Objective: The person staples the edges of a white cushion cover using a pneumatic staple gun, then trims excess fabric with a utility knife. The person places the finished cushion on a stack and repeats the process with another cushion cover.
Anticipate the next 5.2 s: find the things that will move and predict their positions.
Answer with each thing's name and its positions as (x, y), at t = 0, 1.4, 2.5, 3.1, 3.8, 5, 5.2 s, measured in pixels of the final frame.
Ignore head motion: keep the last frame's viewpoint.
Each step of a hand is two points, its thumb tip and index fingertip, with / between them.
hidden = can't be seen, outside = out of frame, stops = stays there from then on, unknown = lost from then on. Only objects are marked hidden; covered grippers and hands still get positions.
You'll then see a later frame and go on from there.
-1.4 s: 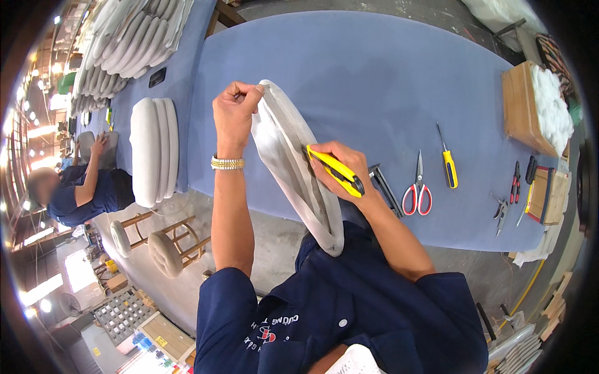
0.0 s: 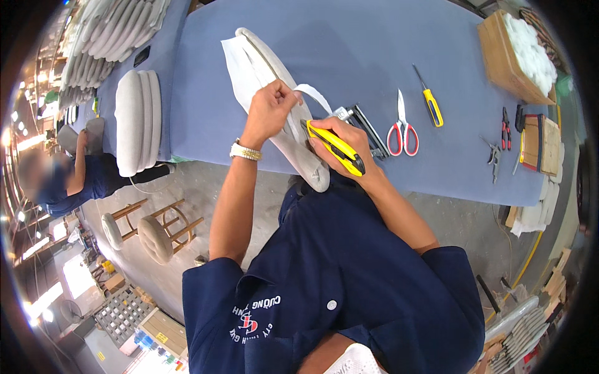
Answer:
light grey upholstered cushion: (271, 98) (268, 98) (270, 105) (274, 101) (257, 132) (265, 98) (265, 98)
yellow utility knife: (336, 150) (340, 156) (341, 187) (428, 142) (446, 120) stops
white fabric strip: (309, 93) (302, 111) (304, 119) (316, 95) (263, 104) (260, 162) (234, 190)
left hand: (298, 93)/(291, 101) (292, 108)/(287, 109) (292, 109)/(288, 110) (322, 86)/(319, 85) (238, 122)/(239, 122) (232, 167)/(231, 160) (218, 206)/(216, 202)
right hand: (313, 141)/(315, 126) (313, 146)/(318, 129) (317, 176)/(322, 162) (401, 135)/(407, 142) (312, 134)/(314, 120) (279, 160)/(276, 162) (260, 179)/(255, 177)

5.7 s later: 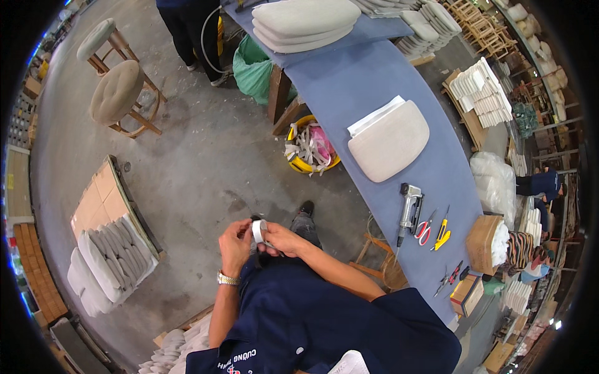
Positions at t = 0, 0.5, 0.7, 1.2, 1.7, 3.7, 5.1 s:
white fabric strip: (258, 231) (313, 163) (310, 149) hidden hidden hidden hidden
red and white handled scissors: (425, 229) (425, 229) (425, 229) (425, 229) (422, 223) (447, 232) (447, 232)
left hand: (251, 230)/(248, 219) (230, 252)/(227, 231) (257, 308)/(284, 279) (403, 365)/(398, 372) (479, 273)/(482, 270) (357, 163)/(359, 167) (409, 150)/(407, 126)
right hand: (257, 230)/(253, 236) (315, 164)/(314, 168) (320, 182)/(322, 179) (358, 251)/(356, 250) (411, 228)/(419, 229) (517, 305)/(525, 297) (411, 154)/(409, 131)

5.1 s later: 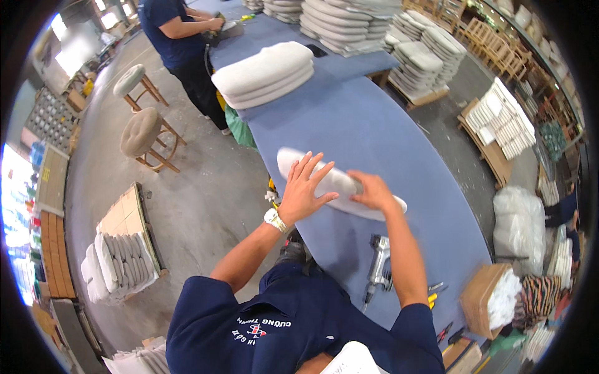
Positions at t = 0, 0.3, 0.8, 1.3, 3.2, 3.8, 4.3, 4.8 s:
light grey upholstered cushion: (341, 187) (337, 188) (336, 195) (302, 209) outside outside outside outside
left hand: (333, 192)/(328, 166) (311, 173)/(305, 161) (297, 180)/(289, 168) (261, 206)/(275, 202) outside outside outside outside
right hand: (349, 197)/(351, 172) (371, 207)/(382, 188) (375, 222)/(388, 204) (343, 223)/(365, 188) (137, 365)/(134, 360) outside outside (227, 349)/(229, 343)

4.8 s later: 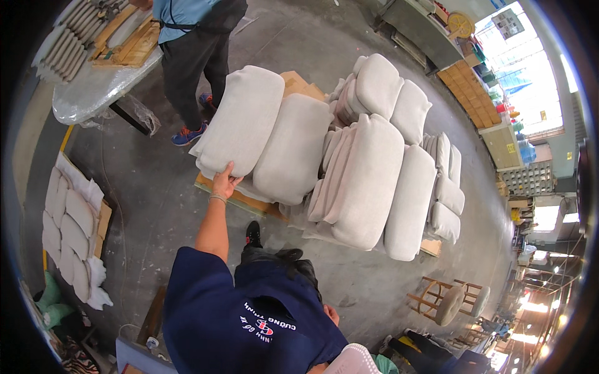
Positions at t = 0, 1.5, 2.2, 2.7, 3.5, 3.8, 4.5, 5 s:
light grey upholstered cushion: (241, 122) (404, 177) hidden hidden hidden hidden hidden hidden
left hand: (231, 162)/(230, 162) (321, 262)/(316, 259) (349, 330)/(346, 326) outside outside outside outside outside
right hand: (325, 306)/(323, 305) (309, 337)/(306, 336) (313, 373)/(312, 371) (308, 362)/(305, 359) outside outside outside outside

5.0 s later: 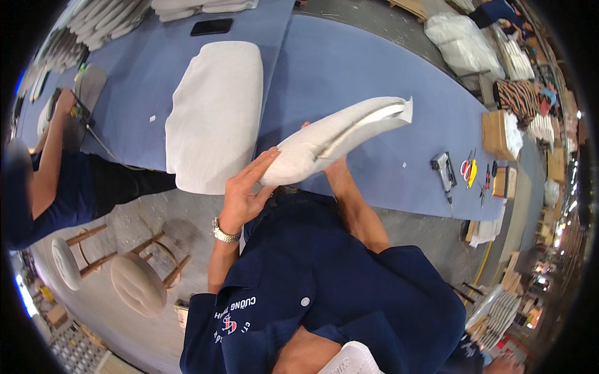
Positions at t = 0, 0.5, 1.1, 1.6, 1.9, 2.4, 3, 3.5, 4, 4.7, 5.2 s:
light grey upholstered cushion: (335, 138) (328, 122) (416, 113) (378, 171) (391, 177) (384, 183) (374, 184) (361, 176) (357, 186) (366, 186) (386, 173)
left hand: (274, 185)/(278, 153) (292, 79)/(318, 67) (415, 134)/(397, 95) (390, 131)/(375, 142) (406, 147)/(391, 144) (404, 152)/(398, 141) (403, 145)/(398, 138) (394, 133)/(386, 127) (387, 155)/(386, 134) (405, 144)/(403, 136) (391, 138)/(388, 136)
right hand: (341, 126)/(318, 118) (404, 187)/(393, 156) (378, 146)/(424, 109) (385, 163)/(391, 144) (403, 150)/(413, 132) (407, 143)/(402, 137) (407, 139)/(407, 137) (397, 124)/(399, 124) (397, 137)/(394, 129) (411, 140)/(407, 134) (408, 127)/(390, 128)

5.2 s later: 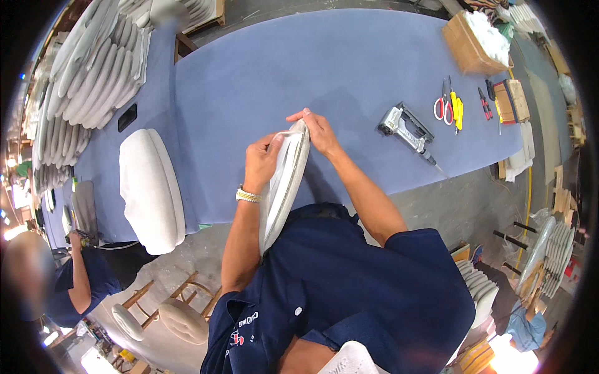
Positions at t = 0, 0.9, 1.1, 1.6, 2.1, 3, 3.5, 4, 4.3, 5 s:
light grey upholstered cushion: (284, 185) (266, 181) (265, 182) (265, 181) (274, 181) (291, 191) (296, 199) stops
left hand: (281, 140)/(284, 135) (249, 128)/(257, 127) (246, 129)/(256, 129) (243, 130)/(251, 131) (278, 138)/(273, 124) (308, 130)/(307, 120) (315, 131)/(317, 122) (315, 130)/(317, 122) (317, 131)/(316, 130) (322, 130)/(320, 125)
right hand: (304, 111)/(289, 121) (282, 104)/(271, 120) (279, 104)/(268, 119) (280, 105)/(268, 119) (293, 107)/(278, 123) (319, 130)/(315, 120) (325, 125)/(327, 119) (325, 122)/(327, 118) (327, 121)/(330, 117) (328, 121)/(331, 115)

